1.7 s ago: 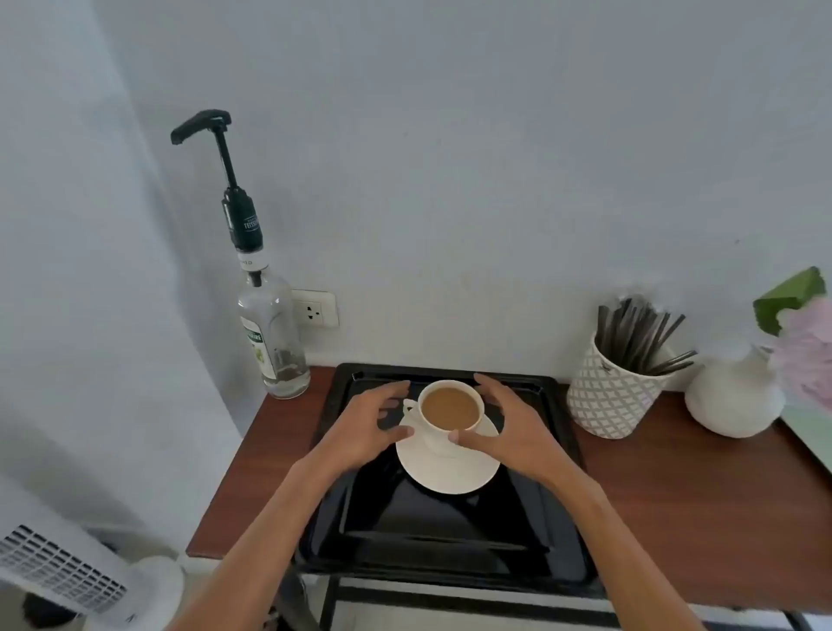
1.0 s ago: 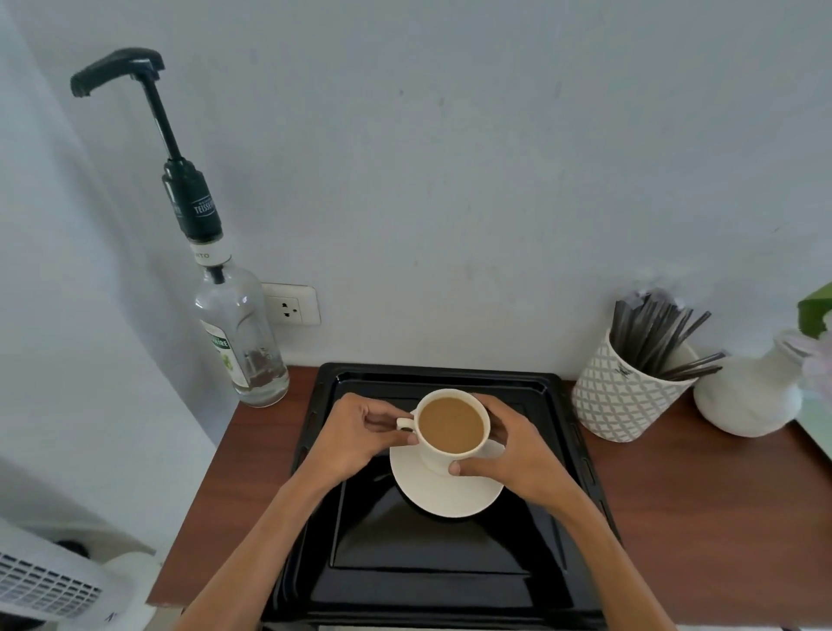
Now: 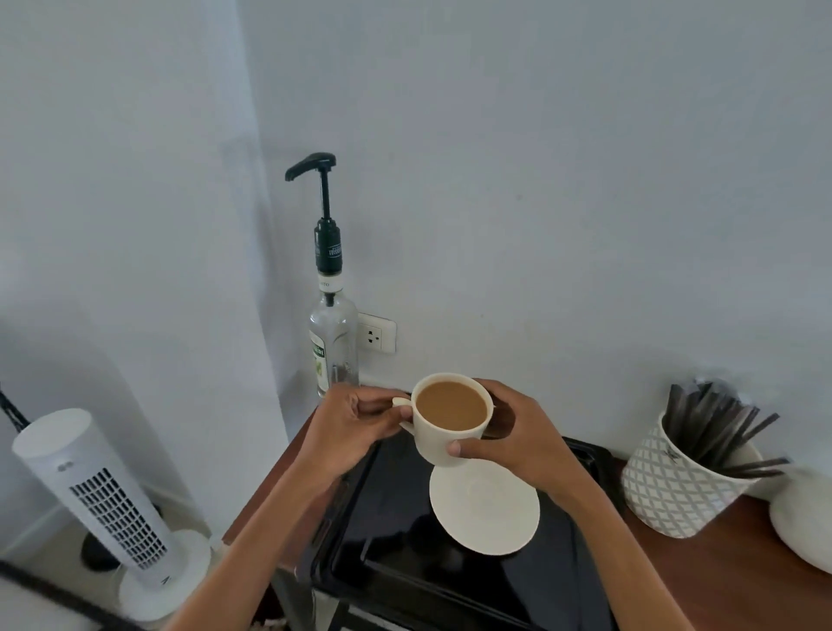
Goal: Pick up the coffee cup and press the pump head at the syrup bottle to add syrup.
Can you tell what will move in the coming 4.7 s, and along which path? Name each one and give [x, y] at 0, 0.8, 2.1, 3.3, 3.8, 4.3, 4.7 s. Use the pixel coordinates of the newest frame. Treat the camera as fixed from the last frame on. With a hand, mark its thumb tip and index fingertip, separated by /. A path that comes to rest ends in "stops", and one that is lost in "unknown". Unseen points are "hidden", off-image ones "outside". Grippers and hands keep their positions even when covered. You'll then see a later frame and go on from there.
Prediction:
white coffee cup: [450, 419] [323, 350] [266, 233] [268, 214] [265, 217] [276, 213] [274, 213]
dark green syrup pump head: [313, 163] [313, 163] [328, 177] [329, 186] stops
left hand: [410, 408]/[419, 396] [288, 338]/[301, 331] [235, 219]/[244, 215] [240, 201]/[245, 194] [238, 206]/[242, 197] [241, 201]/[251, 195] [241, 200]/[250, 194]
right hand: [443, 449]/[455, 387] [320, 368]/[336, 318] [287, 109]/[299, 188] [286, 112]/[297, 191] [290, 109]/[299, 189] [296, 122]/[304, 193] [291, 118]/[303, 194]

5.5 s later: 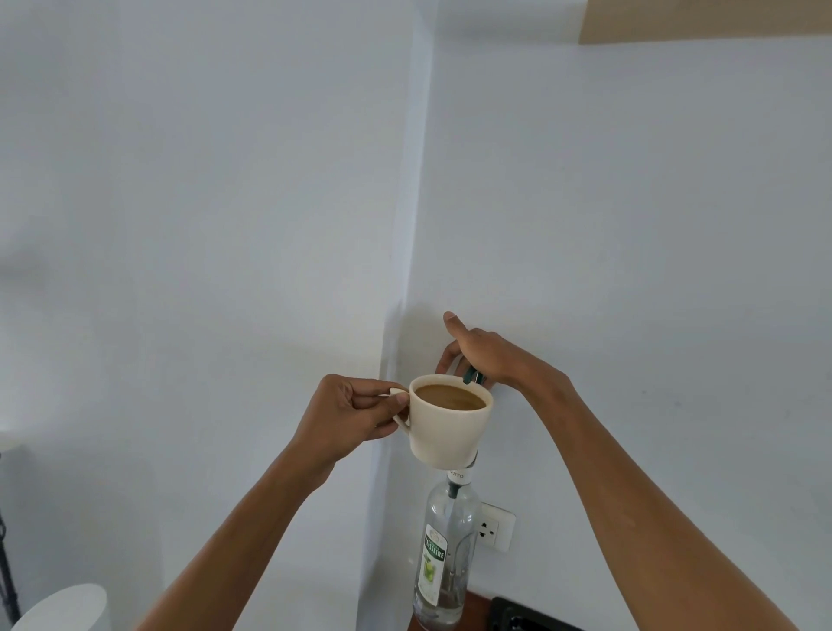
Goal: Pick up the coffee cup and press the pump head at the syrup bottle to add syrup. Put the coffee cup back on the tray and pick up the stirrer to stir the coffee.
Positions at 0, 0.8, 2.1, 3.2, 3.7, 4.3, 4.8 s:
white coffee cup: [449, 420] [449, 420] [451, 443] outside outside outside outside
left hand: [403, 398]/[415, 392] [405, 397]/[415, 391] [407, 419]/[417, 413] [579, 625]/[591, 615] outside outside outside
right hand: [447, 312]/[438, 376] [450, 318]/[445, 382] [481, 301]/[459, 349] outside/[650, 620] outside outside outside

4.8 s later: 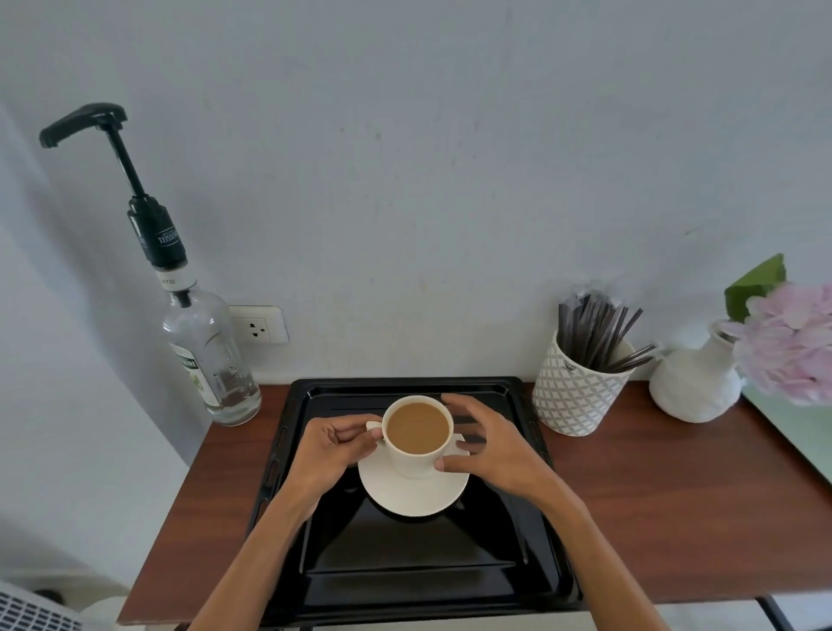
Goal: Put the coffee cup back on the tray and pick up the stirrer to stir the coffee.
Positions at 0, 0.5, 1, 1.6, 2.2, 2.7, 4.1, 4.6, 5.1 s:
thin brown stirrer: hidden hidden hidden [638, 363] [573, 330] [476, 355] [420, 378] [402, 390] [407, 404]
right hand: [433, 467]/[441, 398] [584, 355]/[586, 341] [648, 372]/[646, 353] [634, 363]/[629, 361] [573, 304]/[566, 306] [474, 301]/[469, 303] [406, 362]/[412, 373] [393, 372]/[397, 385] [398, 385]/[401, 400]

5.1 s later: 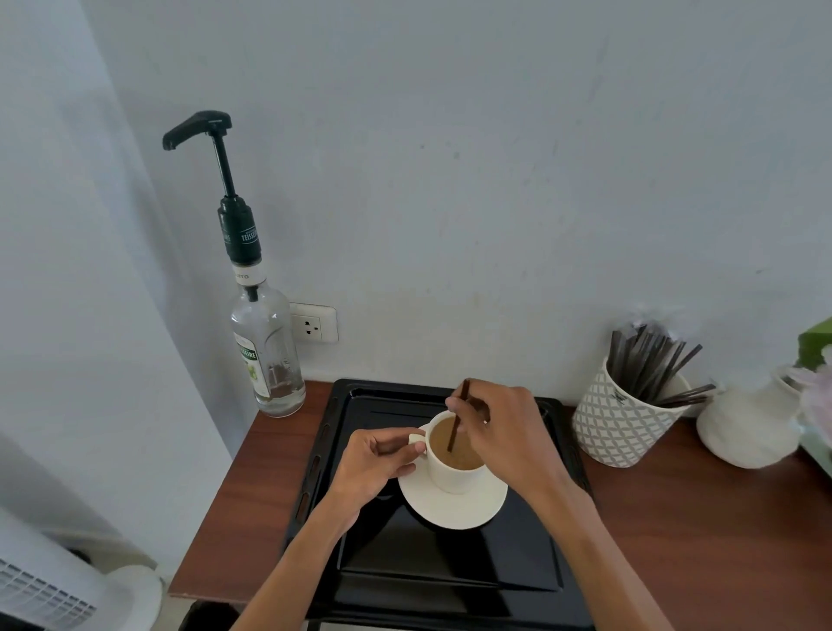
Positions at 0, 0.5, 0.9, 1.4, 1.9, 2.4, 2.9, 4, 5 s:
thin brown stirrer: [458, 416] [476, 422] [478, 394] [454, 403] [464, 420] [488, 414] [480, 393] [482, 411] [494, 409]
right hand: [449, 397]/[451, 412] [468, 402]/[469, 418] [473, 377]/[472, 385] [445, 386]/[445, 388] [458, 403]/[455, 409] [482, 397]/[481, 404] [476, 375]/[478, 384] [476, 393]/[477, 403] [493, 387]/[491, 397]

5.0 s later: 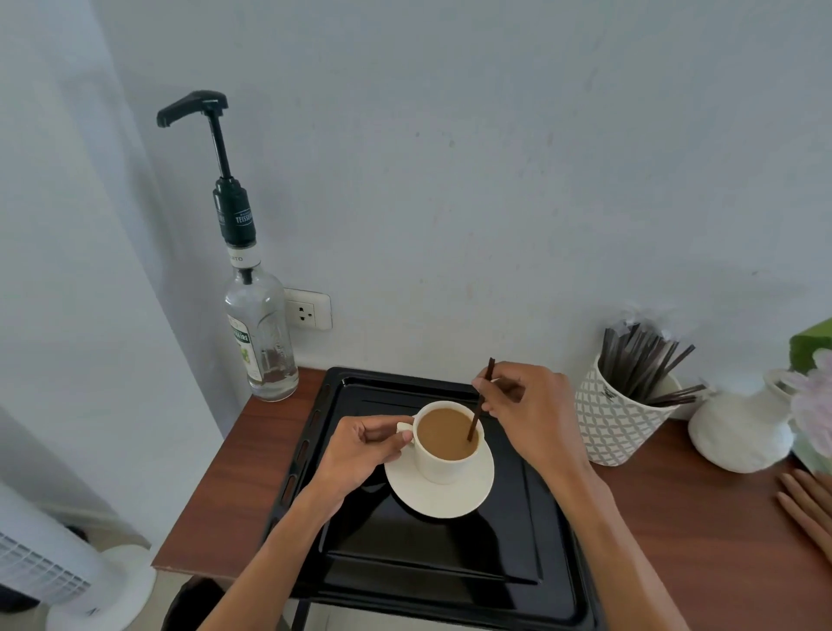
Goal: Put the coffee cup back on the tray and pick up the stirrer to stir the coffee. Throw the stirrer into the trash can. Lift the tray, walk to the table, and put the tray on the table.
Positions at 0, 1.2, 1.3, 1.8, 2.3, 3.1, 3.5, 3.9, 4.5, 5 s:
thin brown stirrer: [481, 399] [256, 414] [201, 431] [144, 490] [204, 552] hidden hidden hidden hidden hidden
left hand: [412, 434]/[416, 418] [124, 461]/[99, 395] [111, 459]/[89, 394] [131, 459]/[123, 408] [173, 475]/[150, 426] [171, 478]/[146, 436] [146, 507]/[143, 454] [7, 542]/[15, 482] [43, 456]/[45, 384] [303, 436]/[296, 368]
right hand: [481, 378]/[478, 387] [280, 389]/[277, 394] [222, 404]/[221, 404] [150, 476]/[154, 473] [205, 545]/[206, 543] [224, 575]/[233, 568] [193, 562]/[208, 555] [96, 508]/[149, 492] [131, 427]/[193, 383] [372, 405]/[417, 365]

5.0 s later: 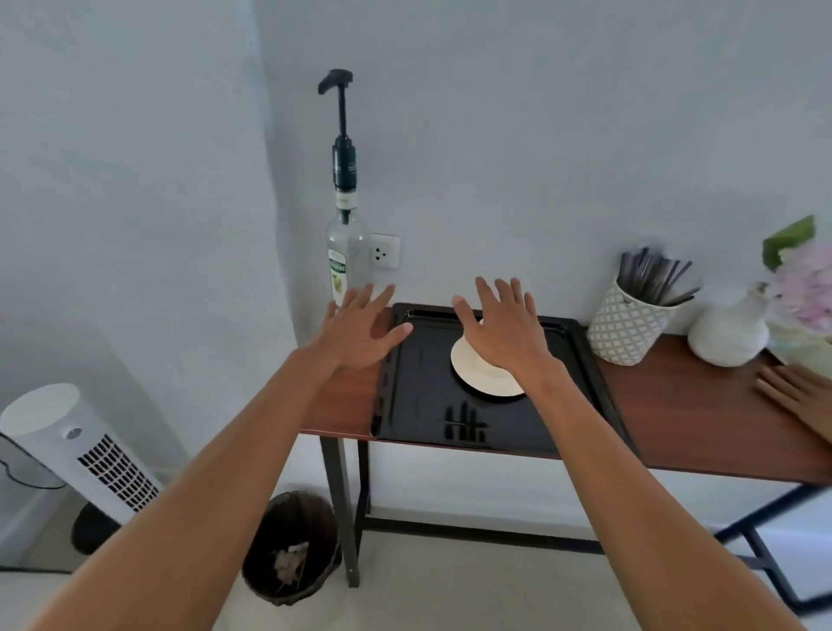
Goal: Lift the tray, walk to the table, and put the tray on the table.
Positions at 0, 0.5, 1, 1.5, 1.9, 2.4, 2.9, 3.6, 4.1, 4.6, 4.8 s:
white coffee cup: [500, 343] [500, 343] [500, 343] [502, 343] [502, 346] [490, 354] [425, 399] outside outside hidden hidden
black rectangular tray: [494, 383] [494, 383] [494, 383] [486, 394] [486, 397] [476, 405] [418, 448] outside outside outside outside
white saucer: [491, 366] [491, 366] [491, 366] [490, 371] [491, 374] [480, 382] [418, 424] outside outside outside hidden
left hand: [408, 324]/[392, 283] [436, 341]/[421, 309] [404, 352]/[393, 326] [401, 345]/[391, 326] [401, 351]/[387, 331] [379, 373]/[359, 351] [292, 461]/[259, 440] outside unknown
right hand: [459, 298]/[483, 277] [562, 333]/[575, 323] [575, 374]/[592, 353] [584, 367]/[588, 346] [584, 366]/[588, 346] [575, 359]/[575, 335] [510, 372]/[503, 343] [296, 481]/[278, 447] outside outside outside

